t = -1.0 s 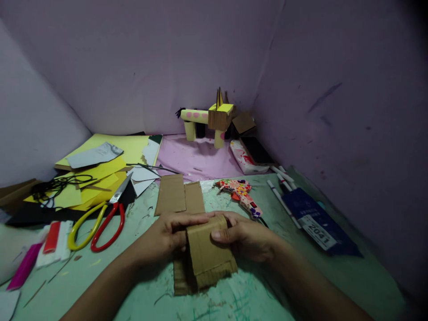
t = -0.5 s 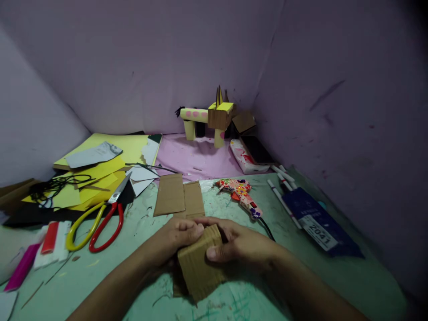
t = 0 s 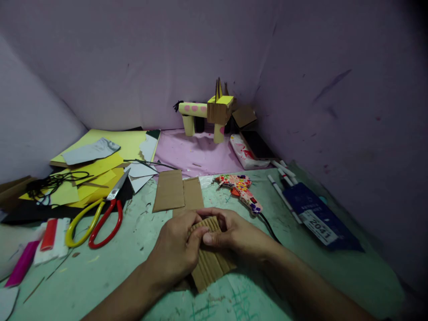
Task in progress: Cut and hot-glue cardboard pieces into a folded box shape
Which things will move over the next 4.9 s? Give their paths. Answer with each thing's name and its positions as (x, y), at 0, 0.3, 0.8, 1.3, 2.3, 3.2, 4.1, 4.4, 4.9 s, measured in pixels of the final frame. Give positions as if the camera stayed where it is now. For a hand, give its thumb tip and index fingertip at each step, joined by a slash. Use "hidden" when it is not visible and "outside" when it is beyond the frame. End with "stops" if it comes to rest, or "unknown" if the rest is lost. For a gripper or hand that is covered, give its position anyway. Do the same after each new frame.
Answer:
folded cardboard strip with printed text: (211, 257) (205, 240) (210, 224) (202, 209) (201, 219) (192, 210) (189, 217) (193, 226) (194, 230)
left hand: (203, 227)/(204, 235) (203, 211)/(196, 219) (215, 219)/(205, 238) (211, 230)/(200, 249) (187, 217)/(192, 198) (178, 199)/(182, 197) (181, 207)/(183, 195) (186, 209)/(198, 200) (198, 220)/(193, 230)
right hand: (202, 242)/(195, 221) (201, 223)/(200, 228) (205, 216)/(198, 223) (201, 223)/(210, 244) (216, 196)/(203, 223) (206, 242)/(214, 234) (202, 236)/(219, 221) (202, 221)/(201, 202) (201, 222)/(201, 219)

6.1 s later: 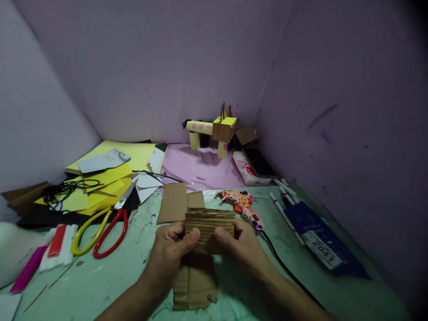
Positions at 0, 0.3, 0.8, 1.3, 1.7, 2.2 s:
folded cardboard strip with printed text: (209, 232) (209, 239) (214, 219) (215, 218) (219, 214) (224, 212)
left hand: (203, 229)/(208, 229) (198, 236)/(196, 247) (201, 234)/(198, 237) (200, 237)/(200, 246) (133, 202)/(135, 203) (107, 230)/(113, 219)
right hand: (218, 225)/(207, 218) (213, 234)/(208, 233) (211, 226)/(207, 215) (215, 223)/(213, 211) (221, 220)/(223, 207) (223, 222)/(227, 207)

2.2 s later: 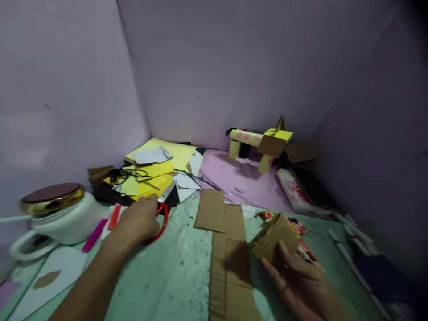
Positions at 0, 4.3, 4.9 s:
folded cardboard strip with printed text: (274, 238) (282, 261) (283, 262)
scissors with red and yellow handles: (158, 207) (223, 261) (225, 264)
left hand: (150, 219)/(154, 210) (207, 262)/(226, 256) (208, 267)/(226, 263)
right hand: (276, 251)/(277, 232) (271, 270)/(266, 264) (269, 265)/(266, 262)

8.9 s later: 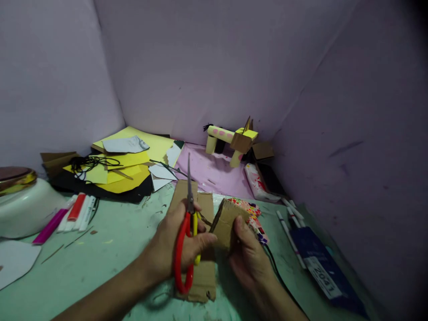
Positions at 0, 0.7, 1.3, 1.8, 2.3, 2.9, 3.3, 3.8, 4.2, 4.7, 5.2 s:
folded cardboard strip with printed text: (227, 225) (221, 231) (238, 222) (231, 223) (241, 218) (210, 236) (199, 248) (204, 274) (200, 257) (201, 256) (201, 276)
scissors with red and yellow handles: (189, 223) (198, 239) (184, 228) (169, 214) (176, 215) (144, 195) (150, 199) stops
thin cardboard trimming: (206, 220) (190, 221) stops
left hand: (213, 233)/(199, 211) (207, 240)/(209, 232) (194, 222)/(199, 210) (173, 212)/(174, 201) (188, 216)/(188, 207) (173, 201)/(172, 190) (187, 217)/(190, 220) (190, 230)/(199, 219) unknown
right hand: (237, 216)/(223, 212) (229, 223)/(215, 218) (251, 216)/(241, 210) (246, 215)/(233, 210) (253, 213)/(245, 205) (216, 242)/(214, 211) (218, 276)/(212, 259) (228, 316)/(214, 305) outside/(211, 313) (221, 307)/(204, 296) (234, 280)/(213, 270)

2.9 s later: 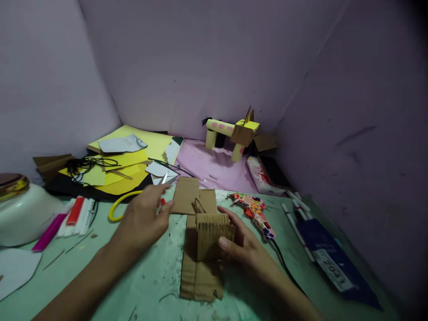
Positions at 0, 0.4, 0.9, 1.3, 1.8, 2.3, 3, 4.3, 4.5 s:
folded cardboard strip with printed text: (214, 235) (203, 248) (210, 275) (204, 258) (205, 255) (206, 275) (210, 291) (213, 281) (211, 277)
left hand: (173, 201)/(171, 189) (189, 216)/(192, 219) (193, 230)/(202, 217) unknown
right hand: (220, 241)/(217, 209) (225, 277)/(217, 259) (236, 317)/(222, 309) outside/(218, 318) (229, 307)/(210, 297) (241, 278)/(218, 269) (226, 258)/(222, 262) (233, 314)/(223, 316) (231, 311)/outside

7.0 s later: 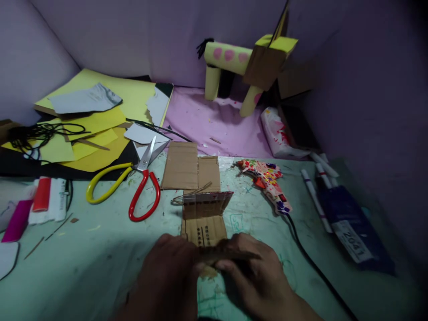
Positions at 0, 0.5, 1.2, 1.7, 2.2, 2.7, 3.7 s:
folded cardboard strip with printed text: (209, 232) (210, 232) (209, 254) (212, 239) (212, 240) (194, 280) (209, 252)
left hand: (193, 259)/(197, 271) (190, 264)/(197, 269) (188, 213)/(187, 174) (192, 228)/(215, 223) (187, 237)/(214, 227) (182, 213)/(184, 221) (182, 279)/(209, 264)
right hand: (222, 261)/(226, 268) (218, 262)/(227, 265) (228, 297)/(228, 288) (217, 259)/(221, 259) (216, 257)/(216, 253) outside (223, 299)/(212, 270)

